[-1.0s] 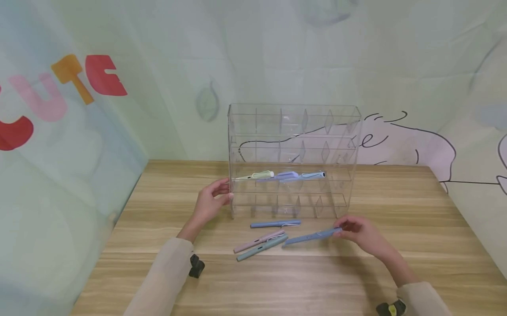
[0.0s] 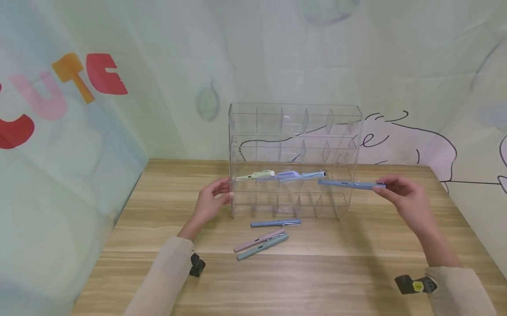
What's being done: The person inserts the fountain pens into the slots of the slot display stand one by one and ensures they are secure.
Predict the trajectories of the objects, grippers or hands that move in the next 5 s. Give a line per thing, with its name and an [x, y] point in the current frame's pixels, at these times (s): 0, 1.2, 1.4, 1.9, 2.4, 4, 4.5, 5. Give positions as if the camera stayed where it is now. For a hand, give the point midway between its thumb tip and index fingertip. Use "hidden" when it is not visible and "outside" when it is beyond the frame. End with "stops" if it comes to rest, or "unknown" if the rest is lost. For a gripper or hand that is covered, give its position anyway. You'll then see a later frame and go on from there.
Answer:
blue fountain pen: [352, 184] [332, 177] stops
right hand: [364, 186] [334, 174] [333, 173] [330, 172] [333, 174] [335, 196] [311, 222] [284, 239]

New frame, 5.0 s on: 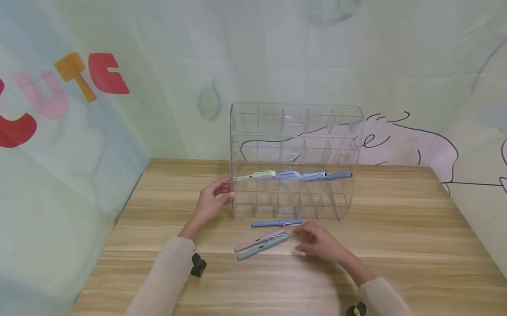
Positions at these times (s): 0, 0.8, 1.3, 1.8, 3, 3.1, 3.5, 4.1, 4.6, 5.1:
gray-green fountain pen: [263, 247] [263, 247] [264, 247] [266, 250] [340, 207] [345, 202] [363, 188] [380, 178] [372, 176] [359, 176]
right hand: [284, 239] [272, 240] [273, 243] [275, 245] [344, 201] [351, 197] [369, 185] [385, 176] [377, 174] [362, 173]

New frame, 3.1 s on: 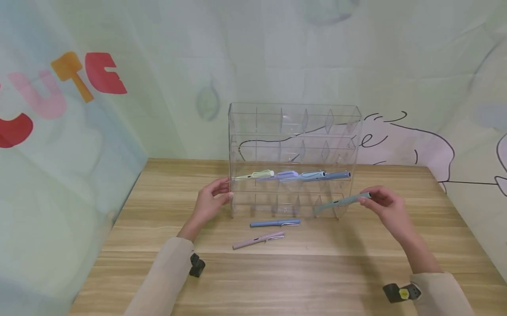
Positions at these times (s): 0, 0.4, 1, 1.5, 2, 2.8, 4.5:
gray-green fountain pen: [343, 202] [361, 188] [378, 178] [370, 176] [357, 175] [348, 176] [346, 176]
right hand: [349, 197] [367, 184] [382, 175] [375, 173] [360, 173] [350, 174] [356, 171]

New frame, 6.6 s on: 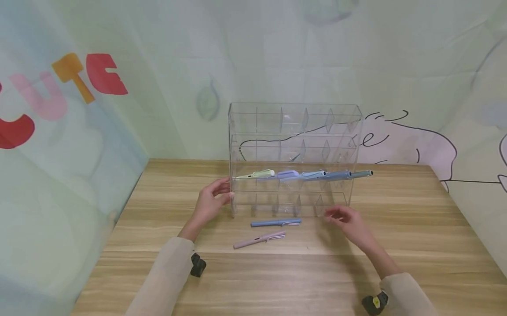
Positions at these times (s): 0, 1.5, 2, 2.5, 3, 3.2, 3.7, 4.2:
pink fountain pen: [259, 240] [260, 239] [260, 241] [267, 210] [264, 200] [260, 200] [255, 201] [254, 201]
right hand: [316, 214] [269, 239] [269, 237] [281, 210] [275, 198] [269, 198] [261, 198] [255, 199]

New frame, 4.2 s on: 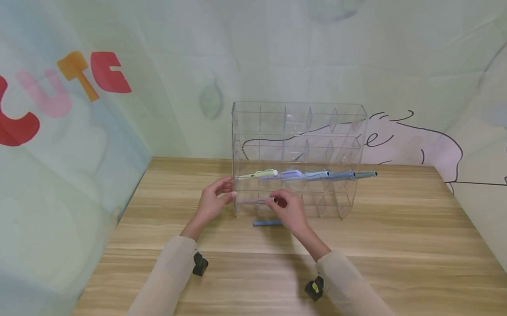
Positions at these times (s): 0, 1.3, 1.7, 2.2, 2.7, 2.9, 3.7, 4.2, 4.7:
right hand: [258, 199] [263, 199] [266, 202] [276, 217] [284, 224] [284, 225] [285, 230] stops

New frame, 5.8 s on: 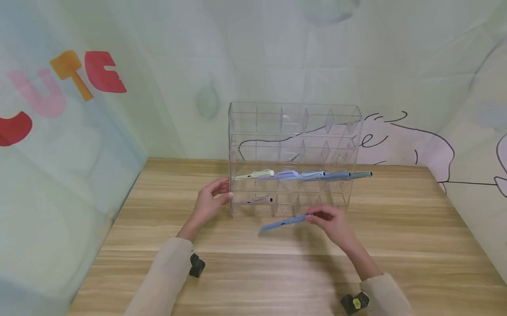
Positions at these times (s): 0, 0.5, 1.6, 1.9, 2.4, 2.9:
blue fountain pen: [285, 223] [296, 198] [279, 200] [278, 201] [278, 202] hidden
right hand: [296, 215] [307, 195] [279, 197] stops

